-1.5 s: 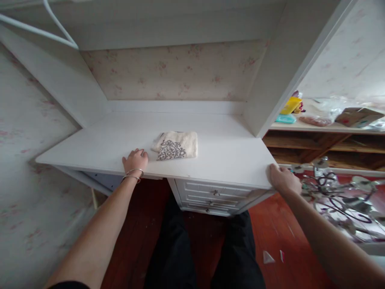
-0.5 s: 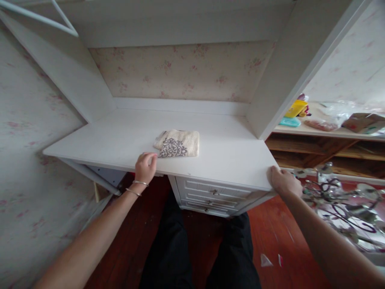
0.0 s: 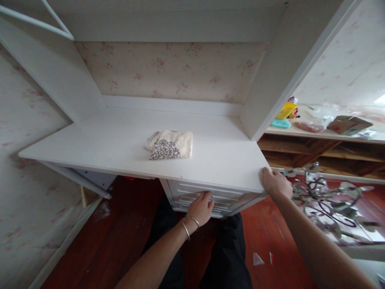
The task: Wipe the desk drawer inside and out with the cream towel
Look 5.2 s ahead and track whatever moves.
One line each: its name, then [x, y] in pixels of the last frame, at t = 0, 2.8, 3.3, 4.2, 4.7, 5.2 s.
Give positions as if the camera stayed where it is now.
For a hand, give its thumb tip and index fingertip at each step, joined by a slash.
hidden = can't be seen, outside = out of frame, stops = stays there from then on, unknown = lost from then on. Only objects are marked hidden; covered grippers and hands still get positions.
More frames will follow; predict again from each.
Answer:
cream patterned towel: [170, 145] [190, 189] [194, 215] [217, 212] [221, 254] [190, 229]
white-fronted wooden desk drawer: [211, 193] hidden hidden [212, 259] [211, 255] [213, 253]
right hand: [266, 168]/[267, 173] [205, 219]/[197, 207] [179, 233]/[173, 216] [224, 228]/[216, 206] outside/[212, 259] [174, 251]/[173, 221]

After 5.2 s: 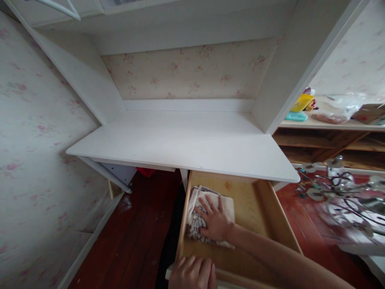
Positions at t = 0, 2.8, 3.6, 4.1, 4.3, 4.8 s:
cream patterned towel: [210, 214] [238, 201] [216, 229] [209, 194] [210, 193] [238, 205]
left hand: [205, 262]/[209, 264] [207, 264]/[209, 271] [207, 265]/[207, 280] [207, 265]/[205, 279] unknown
right hand: [198, 230]/[194, 207] [241, 215]/[232, 195] [216, 257]/[206, 226] [199, 207]/[196, 191] [205, 204]/[201, 189] [244, 226]/[233, 204]

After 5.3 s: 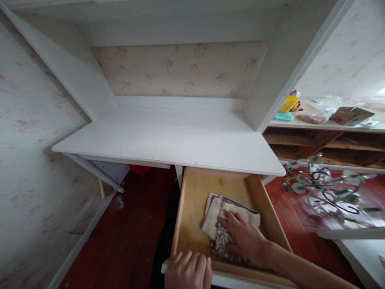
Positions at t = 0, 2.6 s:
cream patterned towel: [229, 225] [243, 245]
right hand: [231, 249]/[218, 218] [260, 269]/[257, 267]

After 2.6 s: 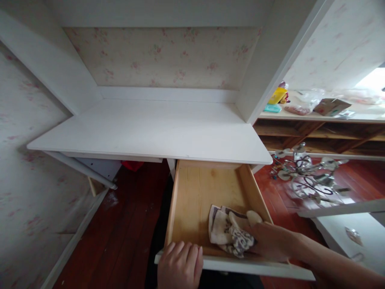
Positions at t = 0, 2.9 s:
left hand: [197, 248]/[197, 258] [197, 255]/[196, 268]

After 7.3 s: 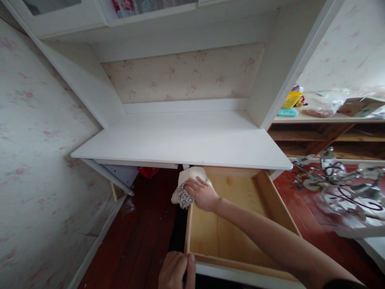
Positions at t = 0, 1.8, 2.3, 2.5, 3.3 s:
cream patterned towel: [189, 186] [297, 225] [267, 197] [258, 188] [280, 252]
left hand: [188, 256]/[192, 269] [212, 247]/[208, 264] [212, 247]/[207, 265] [211, 246]/[207, 265] [206, 251]/[206, 271]
right hand: [193, 198]/[184, 189] [343, 260]/[308, 231] [281, 209]/[264, 200] [266, 191]/[258, 185] [296, 263]/[278, 248]

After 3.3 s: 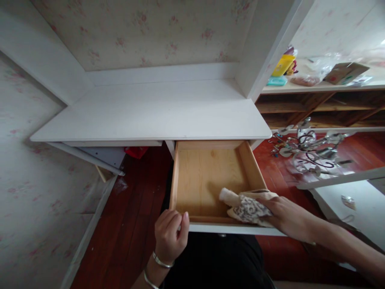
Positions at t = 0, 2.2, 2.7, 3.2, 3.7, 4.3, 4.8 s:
cream patterned towel: [249, 207] [217, 214] [266, 202] [238, 156] [269, 182] [182, 187] [269, 182]
white-fronted wooden desk drawer: [218, 185] [217, 184] [216, 186] [223, 186] [220, 183] [218, 166] [215, 161]
left hand: [184, 215]/[184, 230] [174, 231]/[181, 230] [185, 221]/[188, 227] [187, 224]/[191, 224] [186, 220]/[181, 201] [165, 193]/[162, 178] [179, 177]/[180, 163]
right hand: [260, 214]/[248, 204] [250, 226]/[224, 222] [296, 219]/[266, 205] [249, 155]/[239, 154] [299, 195]/[281, 171] [174, 201]/[165, 192] [280, 204]/[265, 190]

